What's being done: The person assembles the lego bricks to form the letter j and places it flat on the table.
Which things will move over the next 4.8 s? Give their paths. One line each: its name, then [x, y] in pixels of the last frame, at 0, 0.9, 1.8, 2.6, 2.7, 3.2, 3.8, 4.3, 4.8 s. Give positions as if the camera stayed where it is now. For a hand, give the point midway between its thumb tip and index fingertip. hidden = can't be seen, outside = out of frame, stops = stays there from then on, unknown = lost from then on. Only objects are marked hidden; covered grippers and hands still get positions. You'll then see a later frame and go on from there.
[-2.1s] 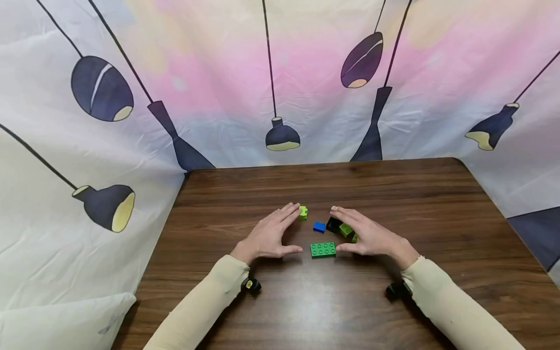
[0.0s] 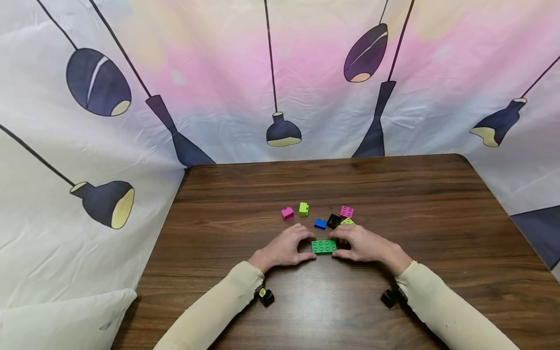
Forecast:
right hand: [324, 247] [325, 246] [332, 229] [338, 224] [339, 225] [340, 229] stops

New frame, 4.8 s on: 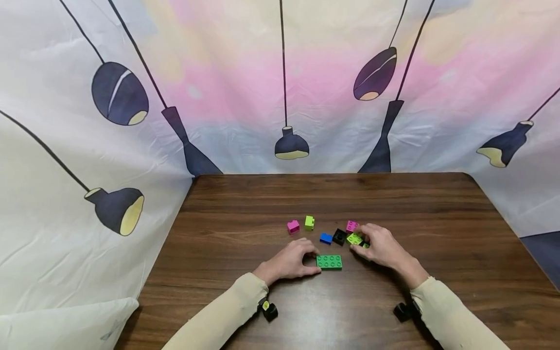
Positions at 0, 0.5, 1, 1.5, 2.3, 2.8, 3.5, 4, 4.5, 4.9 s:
lime green square brick: [354, 239] [354, 239] [353, 239] [350, 240] [346, 247] [343, 252] [342, 255] stops
right hand: [346, 243] [346, 243] [347, 243] [343, 243] [337, 250] [336, 254] [335, 258] [335, 260] stops

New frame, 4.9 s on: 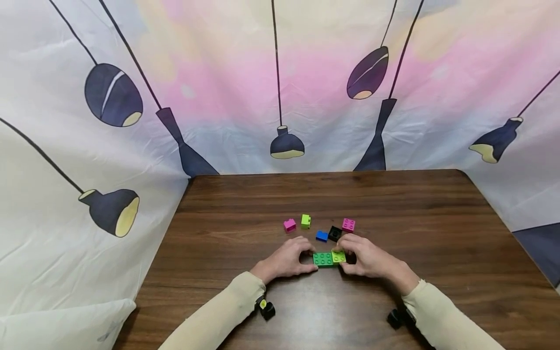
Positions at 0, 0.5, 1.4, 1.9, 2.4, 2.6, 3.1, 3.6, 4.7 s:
left hand: [311, 262] [311, 263] [307, 260] [300, 246] [297, 239] [296, 236] [291, 231] [285, 222] [286, 228]

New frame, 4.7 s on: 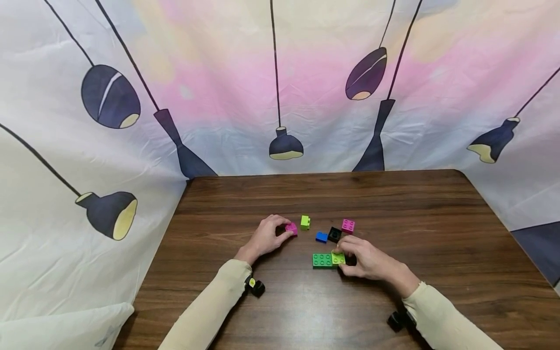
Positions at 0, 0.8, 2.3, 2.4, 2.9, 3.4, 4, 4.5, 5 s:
pink square brick: [291, 228] [291, 231] [304, 248] [305, 249] [308, 252] [308, 252] [312, 255] stops
left hand: [285, 229] [286, 233] [301, 250] [302, 252] [305, 255] [306, 254] [309, 258] stops

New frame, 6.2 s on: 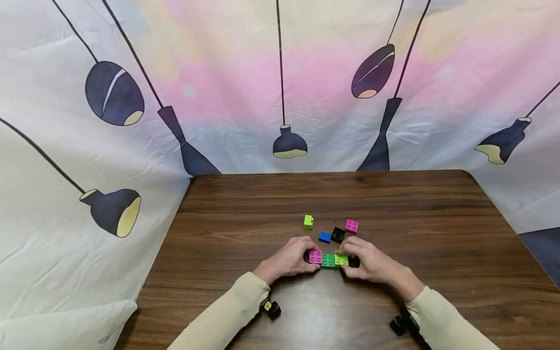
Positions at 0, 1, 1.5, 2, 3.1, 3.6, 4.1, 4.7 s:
right hand: [335, 263] [334, 261] [333, 260] [335, 246] [343, 225] stops

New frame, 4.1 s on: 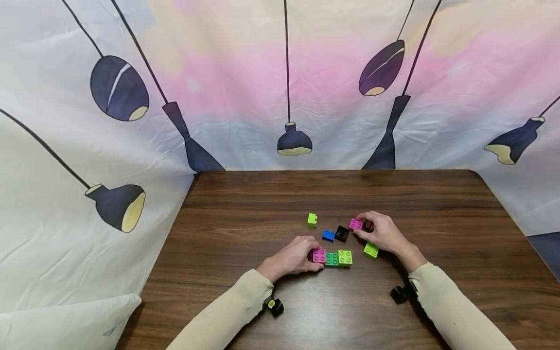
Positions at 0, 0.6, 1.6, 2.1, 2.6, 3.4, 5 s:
pink square brick: [356, 225] [356, 224] [349, 238] [346, 247] [346, 251] stops
right hand: [349, 227] [349, 227] [342, 241] [340, 250] [340, 254] [339, 255] [338, 258]

